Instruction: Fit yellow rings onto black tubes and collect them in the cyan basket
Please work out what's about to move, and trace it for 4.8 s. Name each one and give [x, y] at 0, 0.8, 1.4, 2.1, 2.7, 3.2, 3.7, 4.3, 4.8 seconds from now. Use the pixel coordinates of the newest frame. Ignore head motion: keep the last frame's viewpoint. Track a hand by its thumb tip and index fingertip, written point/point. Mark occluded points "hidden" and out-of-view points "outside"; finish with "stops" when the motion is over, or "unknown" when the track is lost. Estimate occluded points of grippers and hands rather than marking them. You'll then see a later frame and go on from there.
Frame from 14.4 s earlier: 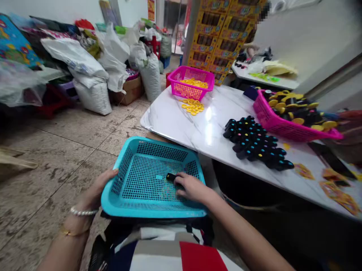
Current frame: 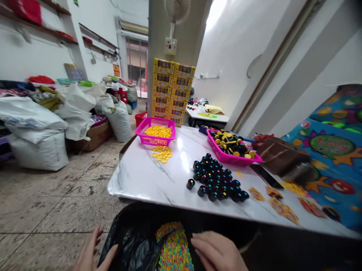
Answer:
black tube: [191, 184] [191, 184] [191, 184] [170, 183] [158, 183] stops
yellow ring: hidden hidden [174, 184] [185, 195] [157, 181] [157, 182] [158, 180] [157, 183] [154, 178]
left hand: [115, 240]/[104, 221] [160, 197]/[163, 194] [165, 185]/[163, 176] [171, 188]/[170, 181] [161, 188]/[160, 183] [163, 189]/[162, 187] [162, 183]/[164, 180] [164, 189]/[162, 183] [164, 188]/[162, 182]
right hand: [195, 239]/[184, 231] [163, 163]/[161, 160] [162, 204]/[165, 195] [182, 196]/[181, 194] [160, 178]/[160, 179] [160, 178]/[161, 180] [160, 178]/[160, 178] [162, 176]/[160, 178] [159, 179]/[157, 177]

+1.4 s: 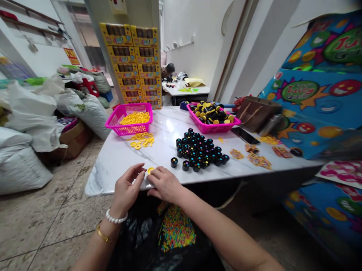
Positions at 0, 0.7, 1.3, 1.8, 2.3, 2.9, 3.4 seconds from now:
black tube: [174, 162] [152, 170] [141, 173] [140, 175] stops
yellow ring: [150, 171] [161, 182] [141, 172] [142, 173] [143, 170] [143, 172] [144, 174]
left hand: [144, 174]/[143, 166] [154, 174]/[152, 168] [144, 177]/[142, 173] [145, 178]/[145, 176] [142, 173]/[145, 168] [147, 177]/[144, 172] [147, 176]/[145, 171]
right hand: [147, 191]/[149, 182] [162, 180]/[161, 178] [138, 168]/[141, 169] [139, 168]/[142, 170] [139, 168]/[140, 168] [139, 166]/[140, 168] [139, 170]/[138, 168]

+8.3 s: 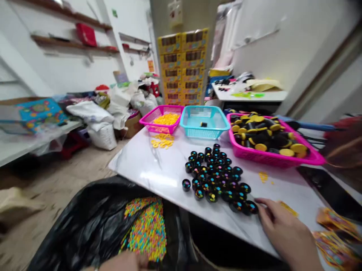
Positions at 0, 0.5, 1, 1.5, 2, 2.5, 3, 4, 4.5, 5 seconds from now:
black tube: [186, 184] [186, 184] [186, 184] [187, 185] [144, 218] [128, 210] [157, 156] [158, 163] stops
black plastic bag of colorful beads: hidden [136, 236] [151, 230] [142, 228] [134, 207] stops
right hand: [260, 208]/[258, 203] [264, 211]/[264, 202] [279, 207]/[281, 201] [188, 194]/[185, 183] [139, 219]/[137, 207] [142, 200]/[141, 190] [160, 149]/[162, 148] [152, 152]/[155, 154] [149, 153]/[153, 155] [147, 157]/[151, 157]

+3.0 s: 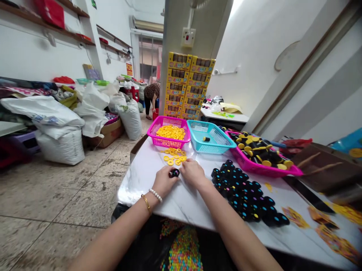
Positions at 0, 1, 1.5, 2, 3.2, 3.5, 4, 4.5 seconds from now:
black tube: [174, 173] [177, 181] [177, 181] [179, 183] [179, 185] [180, 182] [202, 138] [207, 135]
yellow ring: hidden [179, 179] [178, 178] [179, 180] [177, 182] [178, 180] [201, 135] hidden
left hand: [177, 177]/[178, 171] [179, 184]/[179, 182] [182, 184]/[179, 184] [182, 184]/[178, 183] [181, 184]/[177, 183] [180, 185]/[177, 182] [179, 186]/[175, 182] [173, 160]/[171, 152]
right hand: [182, 166]/[183, 164] [180, 171]/[182, 172] [177, 173]/[179, 174] [174, 177]/[177, 176] [177, 177]/[178, 175] [173, 179]/[173, 176] [196, 144]/[201, 138] [175, 152]/[179, 147]

